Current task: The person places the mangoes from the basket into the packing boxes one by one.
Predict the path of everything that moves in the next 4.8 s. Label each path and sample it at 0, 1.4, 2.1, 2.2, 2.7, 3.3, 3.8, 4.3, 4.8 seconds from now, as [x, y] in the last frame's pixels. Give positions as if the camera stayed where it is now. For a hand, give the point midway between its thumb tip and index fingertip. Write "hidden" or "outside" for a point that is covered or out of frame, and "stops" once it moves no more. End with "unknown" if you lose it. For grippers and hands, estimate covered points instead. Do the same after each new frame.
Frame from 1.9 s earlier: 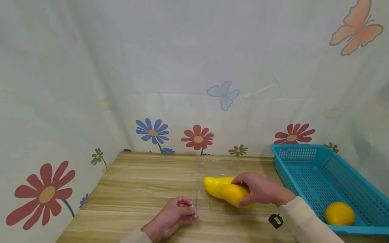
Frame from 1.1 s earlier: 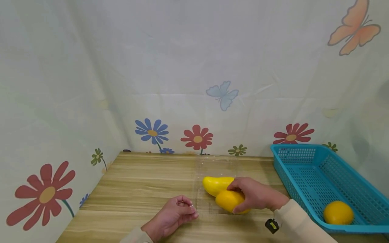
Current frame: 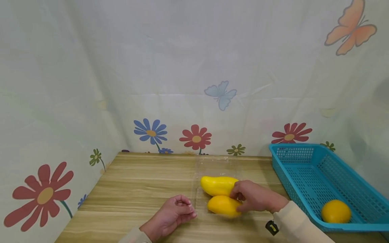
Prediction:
right hand: [228, 203] [214, 203] [220, 203] [222, 202] [237, 195] [267, 188] [287, 186] [299, 188] [305, 192]

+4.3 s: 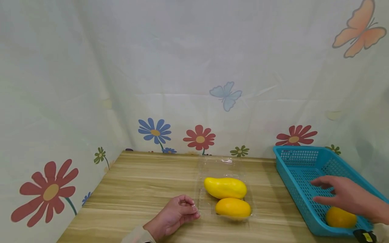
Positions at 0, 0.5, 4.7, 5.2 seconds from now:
small orange-yellow mango: [341, 217] [341, 217] [332, 213] [328, 205]
right hand: [304, 190] [310, 195] [319, 208] unknown

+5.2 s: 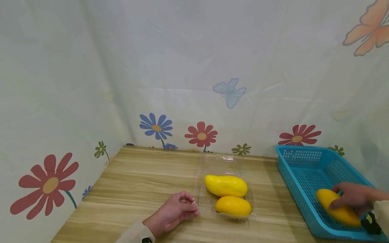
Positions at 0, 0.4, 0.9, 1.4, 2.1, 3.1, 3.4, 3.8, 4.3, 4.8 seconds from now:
small orange-yellow mango: [332, 207] [329, 200] [326, 192] [313, 189] [294, 187] [273, 188] [265, 188] [255, 187] [240, 188] [222, 191]

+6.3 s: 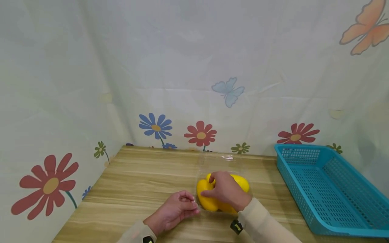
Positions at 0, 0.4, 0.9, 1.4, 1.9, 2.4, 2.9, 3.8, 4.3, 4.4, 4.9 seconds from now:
left hand: [193, 199] [192, 199] [193, 199] [192, 200] [192, 200] [192, 200] [192, 198] [190, 170] [197, 168] [198, 168] [196, 164]
right hand: [201, 187] [201, 190] [204, 186] [221, 174] [231, 179] [231, 181] [234, 174] [242, 167] [238, 171] [238, 170] [241, 165]

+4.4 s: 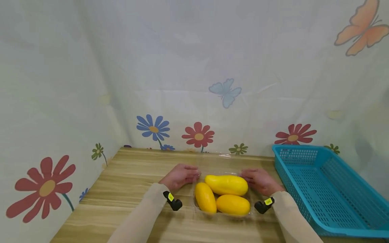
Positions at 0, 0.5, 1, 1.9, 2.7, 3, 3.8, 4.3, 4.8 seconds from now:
left hand: [195, 169] [194, 165] [194, 165] [192, 165] [192, 172] [190, 178] [190, 194] [191, 198] [191, 200]
right hand: [236, 171] [239, 166] [240, 168] [242, 170] [241, 174] [243, 177] [247, 193] [247, 200] [247, 200]

